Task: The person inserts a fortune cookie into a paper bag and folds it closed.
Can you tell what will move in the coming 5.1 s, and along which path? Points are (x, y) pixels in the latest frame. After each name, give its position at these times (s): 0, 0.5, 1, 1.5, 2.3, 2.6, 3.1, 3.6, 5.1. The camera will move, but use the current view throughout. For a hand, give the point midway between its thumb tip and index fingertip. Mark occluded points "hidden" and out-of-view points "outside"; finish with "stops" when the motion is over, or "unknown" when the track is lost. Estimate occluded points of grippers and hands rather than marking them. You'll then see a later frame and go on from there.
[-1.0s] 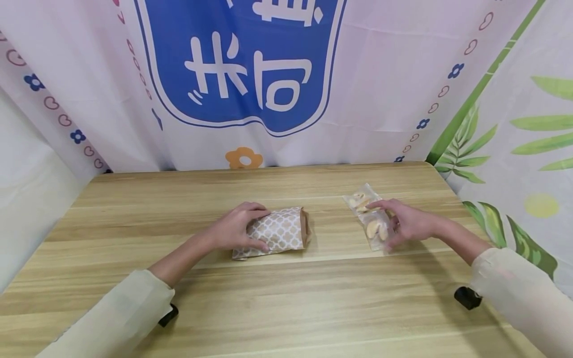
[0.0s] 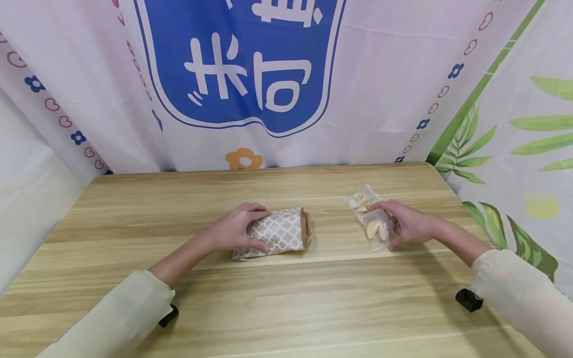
wrapped fortune cookie: (377, 231) (374, 230) (366, 228) (358, 227) (350, 225) (346, 224) (339, 221) (332, 220) (318, 219)
right hand: (370, 228) (368, 229) (362, 229) (354, 227) (345, 225) (342, 225) (336, 222) (328, 221) (313, 220)

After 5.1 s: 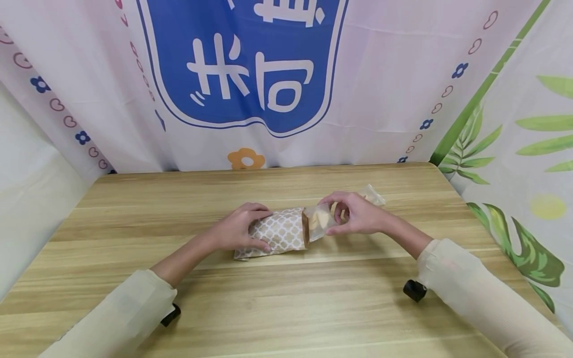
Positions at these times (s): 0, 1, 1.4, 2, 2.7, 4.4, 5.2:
wrapped fortune cookie: (320, 220) (316, 219) (319, 220) (314, 222) (309, 226) (305, 228) hidden
right hand: (315, 220) (309, 217) (313, 219) (307, 223) (303, 226) (301, 225) (297, 228)

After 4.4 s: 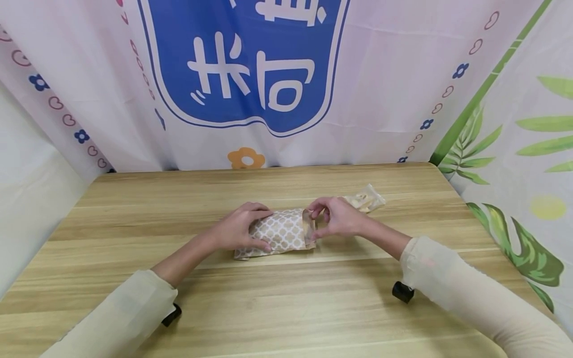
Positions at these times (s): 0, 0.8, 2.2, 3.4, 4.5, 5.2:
left hand: (266, 231) (266, 230) (255, 233) stops
right hand: (302, 225) (297, 227) (297, 230) (321, 214) (351, 196) (356, 201)

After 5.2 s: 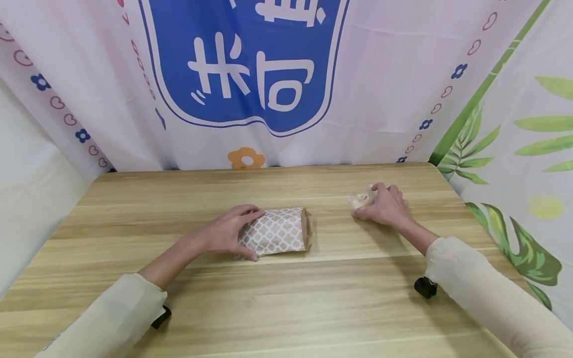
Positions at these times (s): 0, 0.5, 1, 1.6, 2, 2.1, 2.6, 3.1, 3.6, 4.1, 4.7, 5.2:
wrapped fortune cookie: (364, 201) (358, 205) (355, 205) (348, 207) (346, 210) (345, 210) (342, 214) (337, 217) (330, 219) (323, 224) (317, 226) (313, 226)
right hand: (355, 200) (349, 205) (352, 207) (344, 209) (342, 212) (342, 212) (338, 215) (334, 216) (327, 219) (320, 224) (312, 225) (309, 224)

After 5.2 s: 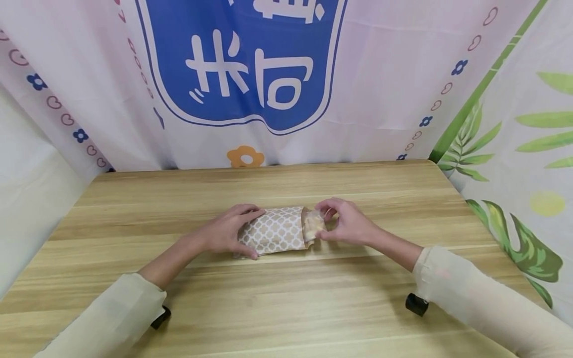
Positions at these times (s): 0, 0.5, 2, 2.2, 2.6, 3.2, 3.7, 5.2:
right hand: (309, 223) (305, 224) (297, 224) (297, 224) (303, 224) (305, 226) (305, 227) (300, 226)

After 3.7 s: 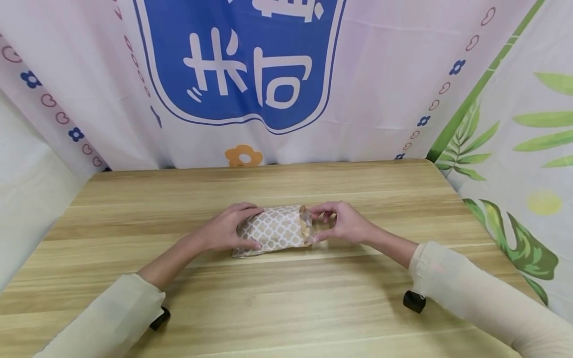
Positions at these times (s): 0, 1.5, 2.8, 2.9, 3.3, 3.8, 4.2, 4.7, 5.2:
right hand: (304, 226) (298, 226) (297, 224) (298, 224) (296, 223) (292, 224) (293, 225) (299, 220) (315, 214)

